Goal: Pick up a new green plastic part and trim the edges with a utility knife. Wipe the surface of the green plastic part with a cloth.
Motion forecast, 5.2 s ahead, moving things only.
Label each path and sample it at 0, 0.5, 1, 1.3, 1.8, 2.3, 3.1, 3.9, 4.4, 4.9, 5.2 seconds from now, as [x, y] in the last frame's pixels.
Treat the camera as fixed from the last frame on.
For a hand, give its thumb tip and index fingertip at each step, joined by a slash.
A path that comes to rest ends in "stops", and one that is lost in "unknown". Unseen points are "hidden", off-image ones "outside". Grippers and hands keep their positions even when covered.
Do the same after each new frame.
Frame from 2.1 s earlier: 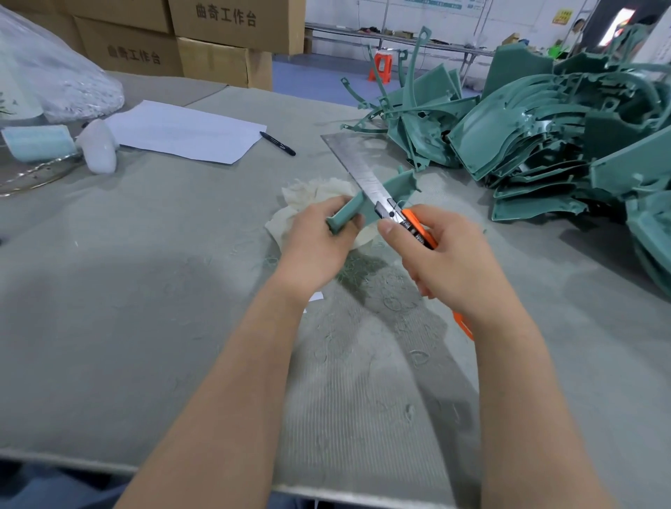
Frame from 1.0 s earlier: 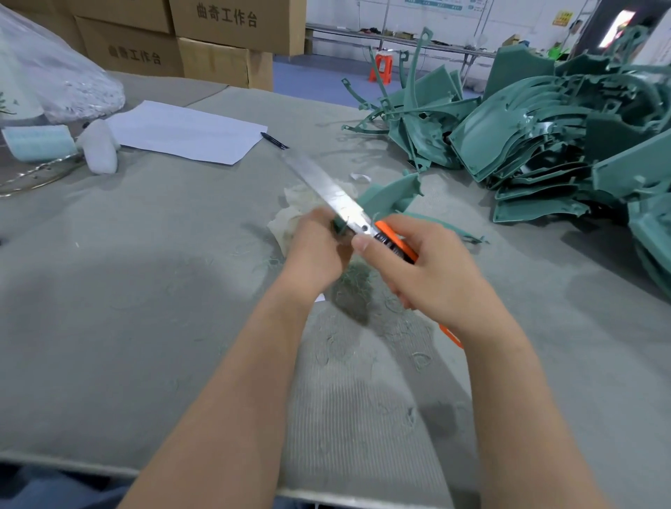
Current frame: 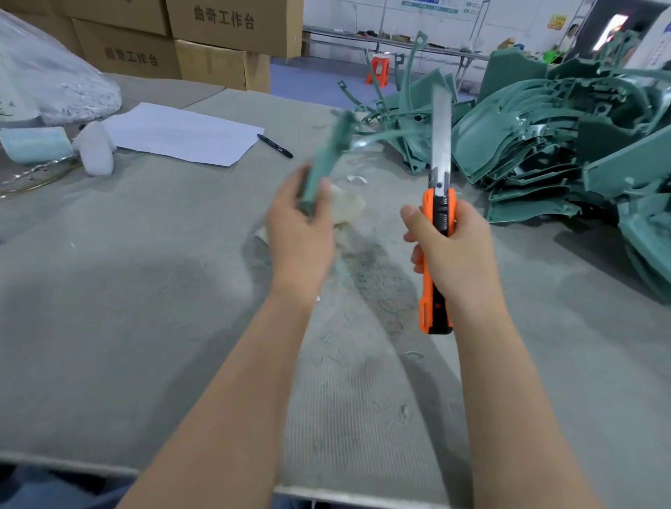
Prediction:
green plastic part with long arm: [329, 160] [407, 186] [290, 151] [393, 185] [270, 139] [265, 139] [332, 149] [364, 168] [383, 215] [347, 177] [354, 141]
orange utility knife: [438, 220] [402, 296] [400, 279] [412, 292] [441, 265] [448, 298] stops
off-white cloth: [338, 210] [338, 210] [338, 210] [338, 210] [338, 210] [338, 210] [352, 170] [392, 218] [425, 238] [422, 231] [405, 231]
left hand: [316, 181]/[313, 167] [344, 177]/[376, 169] [253, 162]/[276, 151] [332, 174]/[369, 167] [242, 168]/[262, 155] [244, 163]/[261, 156] [342, 180]/[353, 174] [338, 176]/[368, 173] [372, 196]/[392, 214] [321, 176]/[333, 169] [324, 172]/[359, 164]
right hand: [403, 209]/[414, 222] [376, 257]/[370, 258] [378, 281]/[373, 267] [373, 258]/[372, 246] [423, 245]/[432, 248] [341, 212]/[356, 193] [358, 180]/[359, 137] [421, 185]/[441, 163] [454, 186]/[445, 223] [446, 192]/[462, 178] [395, 205]/[419, 179]

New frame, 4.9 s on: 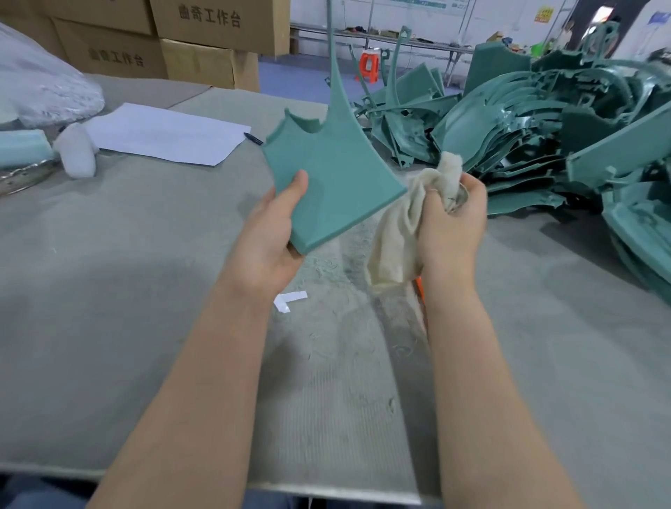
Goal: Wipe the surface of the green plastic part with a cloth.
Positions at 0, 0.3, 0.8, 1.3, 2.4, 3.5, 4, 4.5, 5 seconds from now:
green plastic part with long arm: [330, 173] [335, 136] [388, 205] [314, 186] [349, 161] [305, 182] [328, 180] [300, 181] [340, 183]
off-white cloth: [407, 226] [390, 226] [385, 285] [411, 223] [337, 187] [312, 179] [327, 175] [317, 176] [397, 162]
left hand: [304, 173]/[317, 166] [306, 169]/[341, 160] [352, 200]/[373, 202] [295, 183]/[308, 183] [322, 180]/[342, 185] [289, 182]/[324, 186] [313, 187]/[346, 192] [289, 180]/[321, 180] [329, 193]/[337, 175]
right hand: [430, 186]/[446, 172] [380, 201]/[403, 174] [382, 216]/[387, 208] [434, 178]/[428, 195] [327, 209]/[320, 178] [312, 186]/[313, 190] [324, 184]/[321, 175] [321, 191]/[313, 179] [403, 155]/[397, 137]

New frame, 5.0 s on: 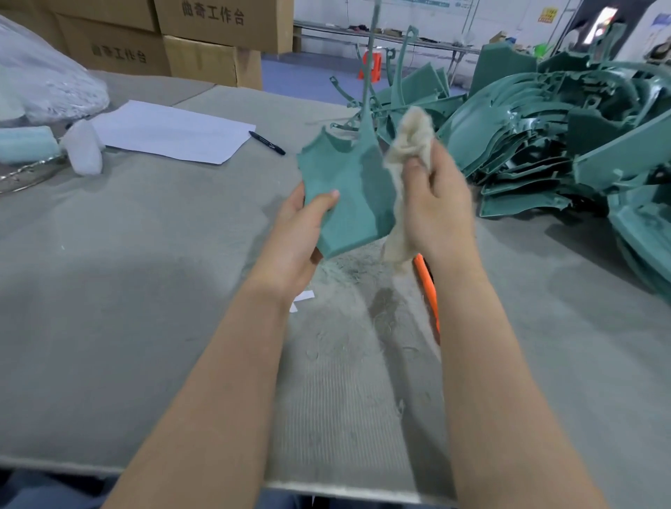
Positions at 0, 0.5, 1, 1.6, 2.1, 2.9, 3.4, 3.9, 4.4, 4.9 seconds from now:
green plastic part with long arm: [348, 184] [361, 206] [329, 174] [346, 180] [335, 183] [353, 200] [257, 173] [302, 178] [444, 149] [388, 163]
off-white cloth: [407, 163] [408, 180] [375, 148] [398, 211] [371, 230] [402, 226] [317, 272] [354, 256] [429, 231] [429, 236]
left hand: [337, 193]/[345, 175] [350, 207]/[363, 191] [319, 181]/[329, 162] [341, 199]/[343, 179] [337, 185]/[335, 174] [354, 201]/[358, 191] [259, 177]/[265, 173] [304, 176]/[301, 168] [327, 219]/[333, 206] [246, 143]/[301, 154]
right hand: [412, 156]/[405, 138] [411, 167]/[405, 189] [369, 152]/[385, 141] [398, 181]/[394, 182] [392, 177]/[364, 193] [418, 172]/[386, 190] [310, 191]/[295, 236] [338, 192]/[336, 210] [455, 174]/[443, 179] [440, 175]/[425, 188]

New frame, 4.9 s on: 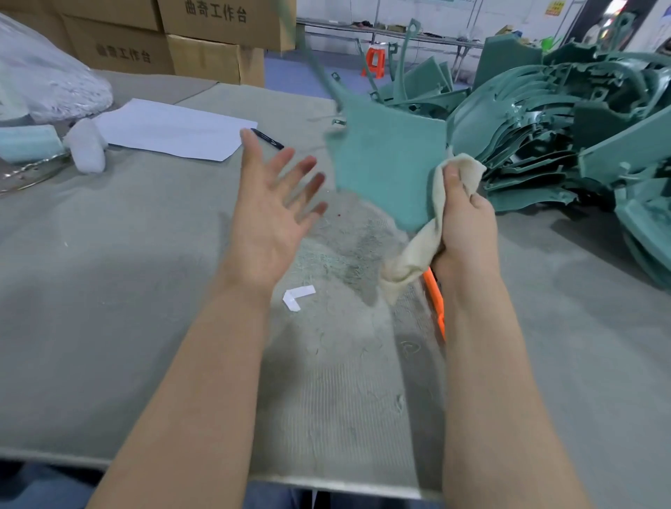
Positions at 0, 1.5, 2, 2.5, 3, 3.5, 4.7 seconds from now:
green plastic part with long arm: [388, 157] [376, 236] [357, 223] [331, 174] [354, 190] [320, 165] [313, 170]
off-white cloth: [430, 231] [439, 209] [388, 202] [348, 160] [336, 169] [414, 195] [429, 207]
left hand: [245, 137]/[301, 149] [363, 238]/[373, 230] [364, 231]/[354, 216] [322, 168]/[339, 188] [324, 170]/[340, 198] [291, 159]/[309, 162] [314, 174]/[318, 168]
right hand: [441, 169]/[426, 182] [456, 176]/[473, 165] [401, 184]/[392, 166] [340, 193]/[333, 159] [326, 201]/[316, 169] [443, 190]/[425, 187] [443, 191]/[423, 203]

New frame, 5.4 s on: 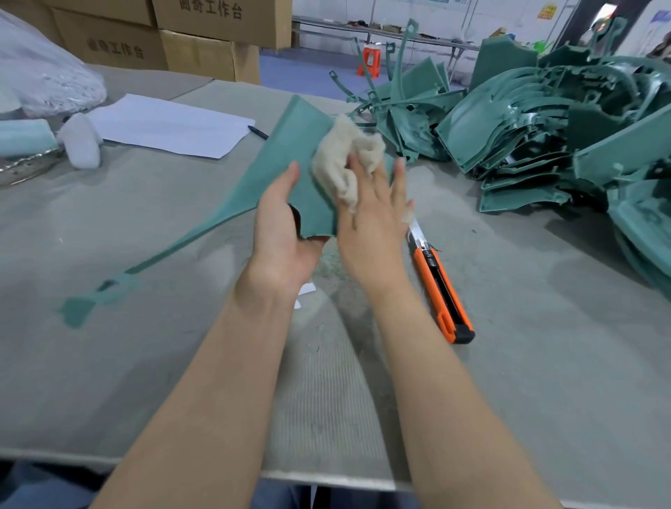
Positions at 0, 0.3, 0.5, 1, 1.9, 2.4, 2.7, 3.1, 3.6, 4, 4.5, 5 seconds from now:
green plastic part with long arm: [304, 163] [313, 175] [295, 163] [291, 161] [320, 175] [396, 168] [369, 207] [342, 181] [364, 167] [337, 157] [362, 174] [371, 192]
off-white cloth: [344, 157] [386, 163] [363, 176] [396, 166] [403, 175] [478, 189] [466, 179] [306, 174] [443, 191] [419, 190] [383, 189] [339, 187]
left hand: [303, 165]/[330, 157] [302, 167]/[319, 161] [273, 163]/[295, 155] [271, 161]/[282, 146] [310, 166]/[326, 156] [344, 219]/[367, 201] [344, 193]/[357, 195] [290, 166]/[316, 183] [325, 168]/[338, 167] [312, 165]/[330, 158] [363, 178]/[378, 174] [347, 174]/[369, 155]
right hand: [348, 192]/[353, 154] [366, 188]/[370, 170] [329, 188]/[310, 191] [371, 177]/[379, 152] [381, 182]/[377, 176] [462, 181]/[449, 177] [457, 174]/[434, 180] [310, 199]/[301, 176] [432, 194]/[450, 188] [370, 192]/[360, 182] [358, 162]/[402, 126] [363, 166]/[408, 160]

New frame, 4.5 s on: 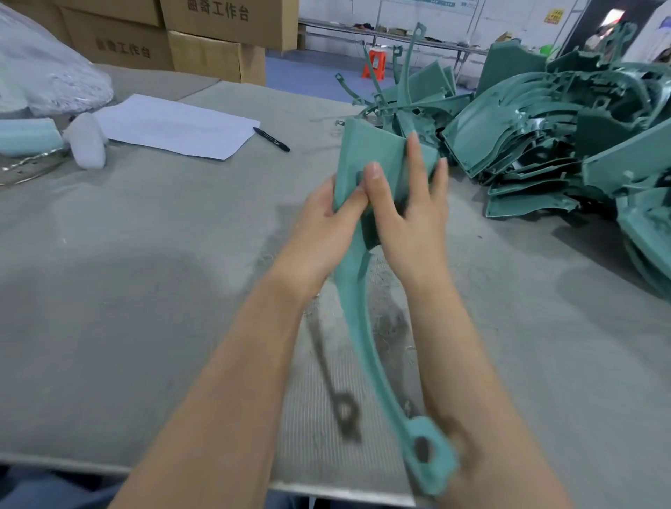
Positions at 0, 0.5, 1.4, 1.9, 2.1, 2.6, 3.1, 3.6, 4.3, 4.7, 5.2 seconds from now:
green plastic part with long arm: [369, 178] [377, 196] [352, 224] [350, 235] [339, 242] [368, 226] [357, 233] [410, 206] [404, 229] [390, 189] [427, 192]
off-white cloth: [390, 194] [346, 191] [309, 200] [297, 201] [289, 202] [298, 201] [307, 199] [371, 242] [360, 236] [340, 223] [355, 235]
left hand: [370, 183]/[385, 179] [354, 179]/[377, 160] [322, 182]/[335, 202] [314, 186]/[323, 196] [307, 178]/[321, 181] [344, 195]/[344, 232] [320, 175]/[336, 197] [381, 217]/[408, 219] [382, 215]/[379, 257] [354, 192]/[368, 226] [372, 219]/[381, 246]
right hand: [365, 167]/[409, 131] [369, 170]/[415, 164] [337, 212]/[381, 168] [333, 225]/[371, 180] [326, 230]/[358, 183] [359, 206]/[414, 166] [345, 206]/[391, 170] [411, 176]/[473, 161] [405, 176]/[444, 191] [423, 181]/[475, 183] [435, 186]/[439, 181]

